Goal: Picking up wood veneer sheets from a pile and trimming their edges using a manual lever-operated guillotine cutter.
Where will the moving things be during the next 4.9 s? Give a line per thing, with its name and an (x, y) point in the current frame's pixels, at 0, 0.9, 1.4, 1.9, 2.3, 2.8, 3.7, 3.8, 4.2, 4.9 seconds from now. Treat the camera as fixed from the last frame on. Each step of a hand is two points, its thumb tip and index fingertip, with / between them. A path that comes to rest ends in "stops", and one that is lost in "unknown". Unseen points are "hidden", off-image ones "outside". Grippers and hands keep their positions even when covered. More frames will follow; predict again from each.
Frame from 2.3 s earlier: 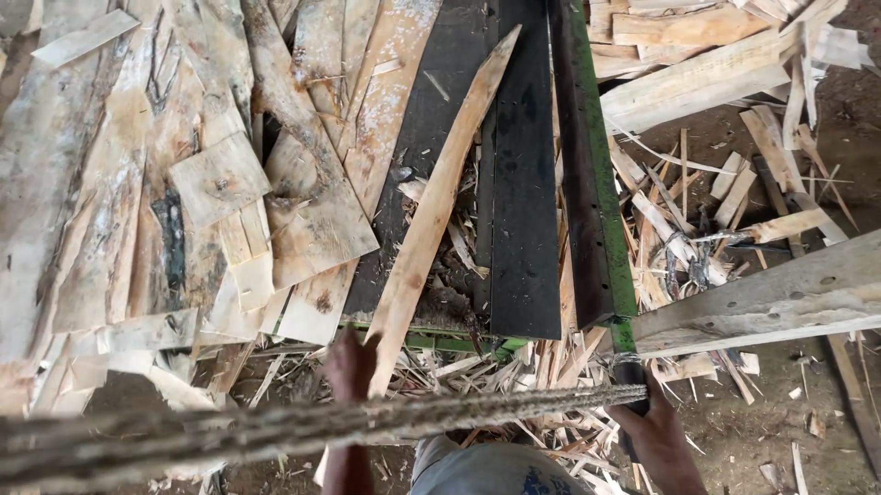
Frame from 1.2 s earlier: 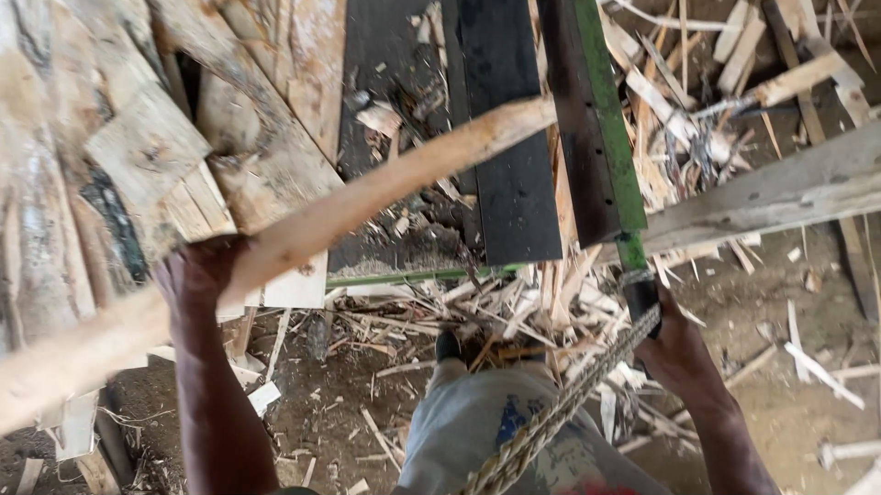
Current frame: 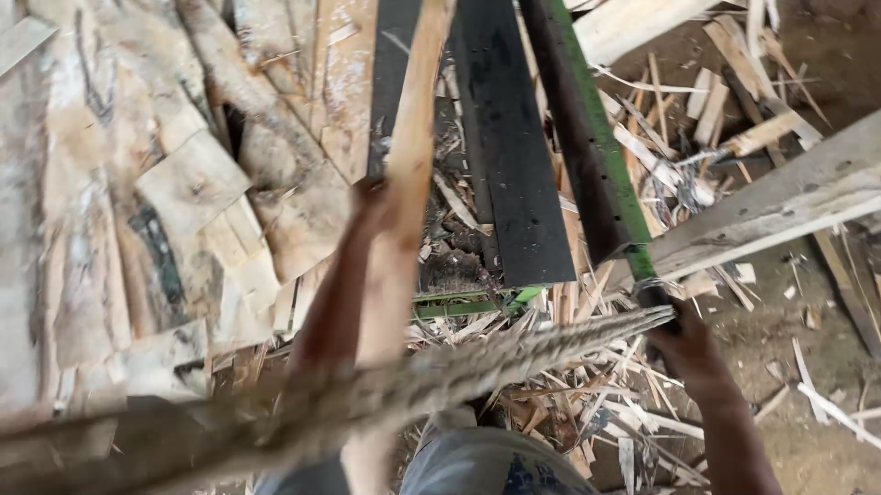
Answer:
tapered tan veneer strip: (395, 234) (312, 228) outside stops
small square veneer piece: (193, 186) (193, 186) (193, 186) (193, 186) (208, 179) (128, 225) outside stops
long dark-stained veneer strip: (165, 103) (165, 103) (165, 103) (165, 103) (165, 103) (165, 103) (165, 103) (194, 123) (212, 122) (144, 172)
short split veneer scrap: (237, 237) (237, 237) (237, 237) (237, 237) (237, 237) (237, 237) (237, 237) (237, 237) (235, 191) (150, 263)
wide veneer sheet with hole: (286, 172) (286, 172) (286, 172) (286, 172) (286, 172) (286, 172) (286, 172) (286, 172) (286, 172) (264, 170)
left hand: (390, 180)/(391, 182) (219, 251)/(195, 247) (77, 428)/(108, 406) (264, 312)/(271, 303) (259, 226)/(259, 231) (162, 271)/(162, 264) (300, 272)/(297, 261) (313, 266)/(310, 256) (305, 245)/(307, 241) (198, 317)/(204, 314)

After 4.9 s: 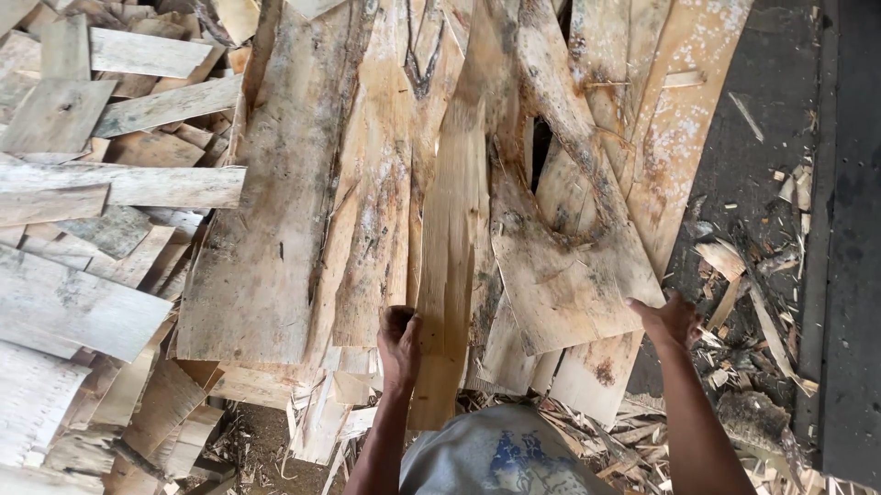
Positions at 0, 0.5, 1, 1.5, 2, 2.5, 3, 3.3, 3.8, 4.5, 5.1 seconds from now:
long dark-stained veneer strip: (461, 172) (467, 174) (510, 170) (548, 221) (577, 253) (539, 284) (553, 309) (611, 313) (833, 369) outside outside
short split veneer scrap: (446, 268) (465, 270) (507, 260) (593, 250) (605, 290) (605, 290) (662, 298) (693, 333) outside hidden hidden
wide veneer sheet with hole: (564, 213) (588, 198) (597, 243) stops
left hand: (418, 317)/(416, 313) (449, 304)/(442, 292) (508, 294)/(498, 277) (514, 323)/(510, 300) (543, 356)/(522, 322) (503, 366)/(490, 340) (497, 390)/(495, 362) (538, 390)/(536, 364) (701, 426)/(696, 389) (697, 480)/(672, 432) (699, 459)/(681, 423)
right hand: (625, 302)/(675, 290) (675, 294)/(697, 265) (503, 339)/(525, 295) (610, 345)/(594, 332) (622, 389)/(643, 364) (580, 389)/(604, 358) (645, 389)/(649, 363) (686, 416)/(680, 388) outside/(776, 423) outside/(729, 483) outside/(708, 486)

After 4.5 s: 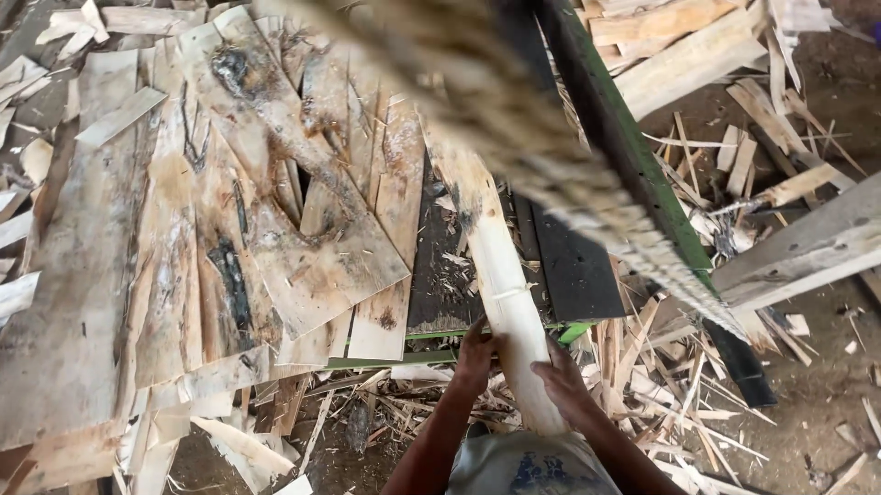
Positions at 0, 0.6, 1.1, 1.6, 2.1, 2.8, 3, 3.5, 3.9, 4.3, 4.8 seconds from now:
green guillotine blade lever: (633, 172) (633, 172) (633, 172) (669, 151) (647, 157) (630, 190) (633, 180) (627, 156) (622, 153) (629, 148) (638, 154)
long dark-stained veneer strip: (479, 213) (532, 194) (560, 199) (573, 177) (572, 152) (584, 167) (556, 166) (537, 148) (530, 154) (534, 150) (532, 159)
left hand: (504, 336)/(489, 314) (538, 329)/(524, 311) (567, 327)/(546, 306) (586, 289)/(568, 268) (575, 241)/(566, 218) (570, 234)/(564, 211) (547, 244)/(539, 222) (568, 290)/(530, 251) (560, 288)/(523, 257) (557, 276)/(510, 243) (521, 255)/(513, 247)
right hand: (534, 366)/(541, 330) (552, 350)/(546, 345) (637, 338)/(621, 332) (732, 320)/(711, 295) (701, 331)/(700, 299) (654, 362)/(666, 333) (675, 352)/(686, 325) (681, 345)/(683, 321) (677, 347)/(682, 320) (677, 340)/(682, 316) (689, 341)/(694, 316)

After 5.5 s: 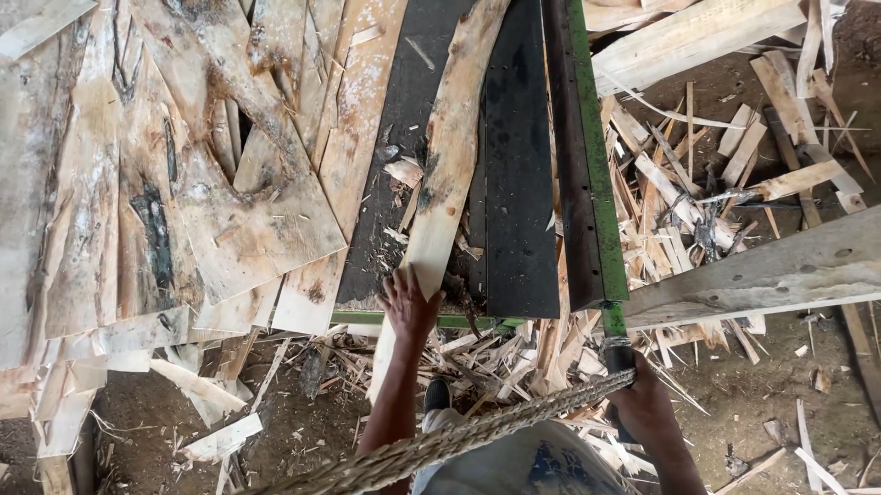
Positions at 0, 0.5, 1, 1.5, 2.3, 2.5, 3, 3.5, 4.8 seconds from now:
green guillotine blade lever: (584, 165) (600, 162) (614, 167) (608, 180) (603, 184) (611, 184) (598, 189) (582, 184) (603, 172)
long dark-stained veneer strip: (443, 193) (386, 233) (371, 247) (311, 239) (289, 250) (244, 253) (323, 180) (319, 189) (444, 208)
left hand: (443, 291)/(405, 261) (343, 348)/(347, 317) (331, 326)/(340, 317) (269, 289)/(267, 277) (277, 260)/(286, 257) (234, 250)/(230, 244) (300, 174)/(295, 175) (298, 185)/(294, 186) (427, 341)/(413, 316)
right hand: (609, 387)/(619, 355) (606, 371)/(619, 361) (622, 376)/(639, 366) (622, 375)/(634, 362) (623, 384)/(634, 362) (630, 388)/(643, 369) (613, 378)/(623, 358) (597, 368)/(600, 356) (610, 357)/(620, 358)

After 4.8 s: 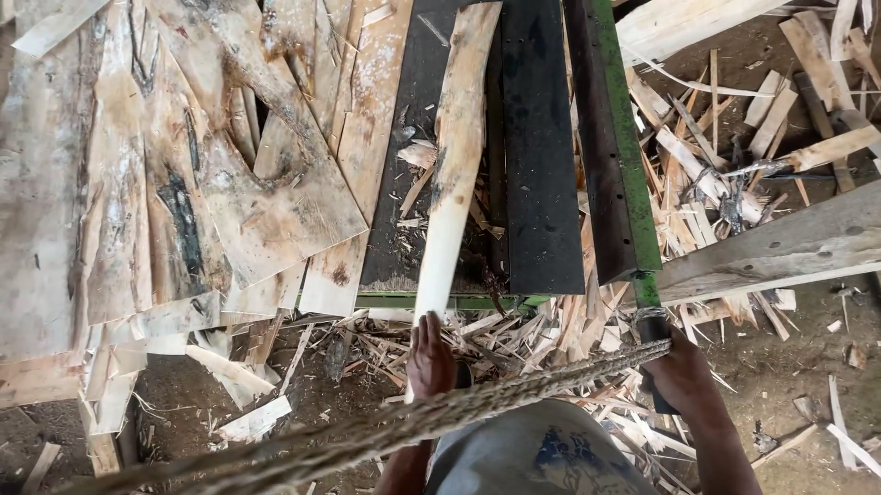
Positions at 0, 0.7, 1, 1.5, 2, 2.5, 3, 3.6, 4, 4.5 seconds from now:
green guillotine blade lever: (611, 151) (593, 154) (594, 147) (591, 156) (577, 153) (588, 159) (592, 184) (607, 204) (624, 197) (624, 197)
long dark-stained veneer strip: (450, 199) (514, 164) (514, 155) (523, 150) (523, 155) (508, 148) (501, 166) (509, 195) (494, 200) (486, 214)
left hand: (441, 335)/(426, 311) (502, 314)/(490, 288) (506, 321)/(491, 282) (520, 309)/(504, 262) (515, 312)/(504, 269) (497, 280)/(497, 264) (484, 269)/(487, 262) (505, 246)/(502, 238) (528, 277)/(520, 269) (485, 222)/(488, 221)
right hand: (630, 340)/(640, 341) (625, 344)/(631, 333) (626, 351)/(637, 321) (630, 351)/(641, 323) (593, 356)/(602, 341) (610, 355)/(619, 337) (619, 370)/(622, 345) (642, 369)/(628, 350) (562, 350)/(561, 346) (588, 400)/(588, 391)

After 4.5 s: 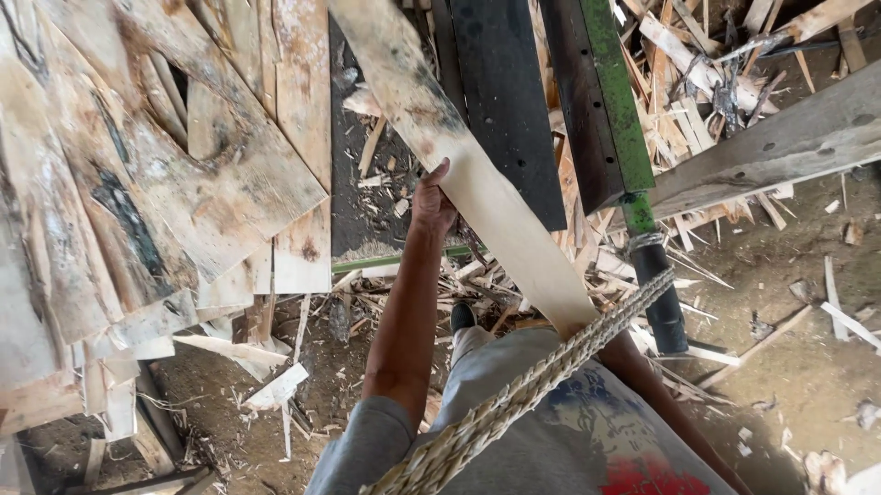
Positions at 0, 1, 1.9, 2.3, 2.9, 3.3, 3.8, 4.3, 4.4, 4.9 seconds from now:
green guillotine blade lever: (600, 107) (565, 110) (534, 73) outside stops
long dark-stained veneer strip: (447, 151) (314, 178) (338, 197) (346, 247) (198, 301) outside stops
wide veneer sheet with hole: (193, 138) (193, 138) (193, 138) (193, 138) (193, 138) (193, 138) (193, 138) (188, 146) (193, 146) (117, 162)
left hand: (449, 161)/(455, 159) (336, 173)/(337, 180) (368, 200)/(374, 203) (375, 255)/(377, 251) (216, 373)/(228, 360) outside (276, 366)/(286, 352) (256, 266)/(263, 262) (264, 259)/(269, 259) (178, 267)/(181, 272)
right hand: (577, 329)/(577, 321) (608, 304)/(611, 258) (624, 262)/(626, 242) (580, 300)/(571, 279) (480, 289)/(473, 274) (29, 380)/(10, 332) (311, 293)/(316, 266) (343, 249)/(329, 212) (336, 250)/(322, 214) (302, 253)/(280, 228)

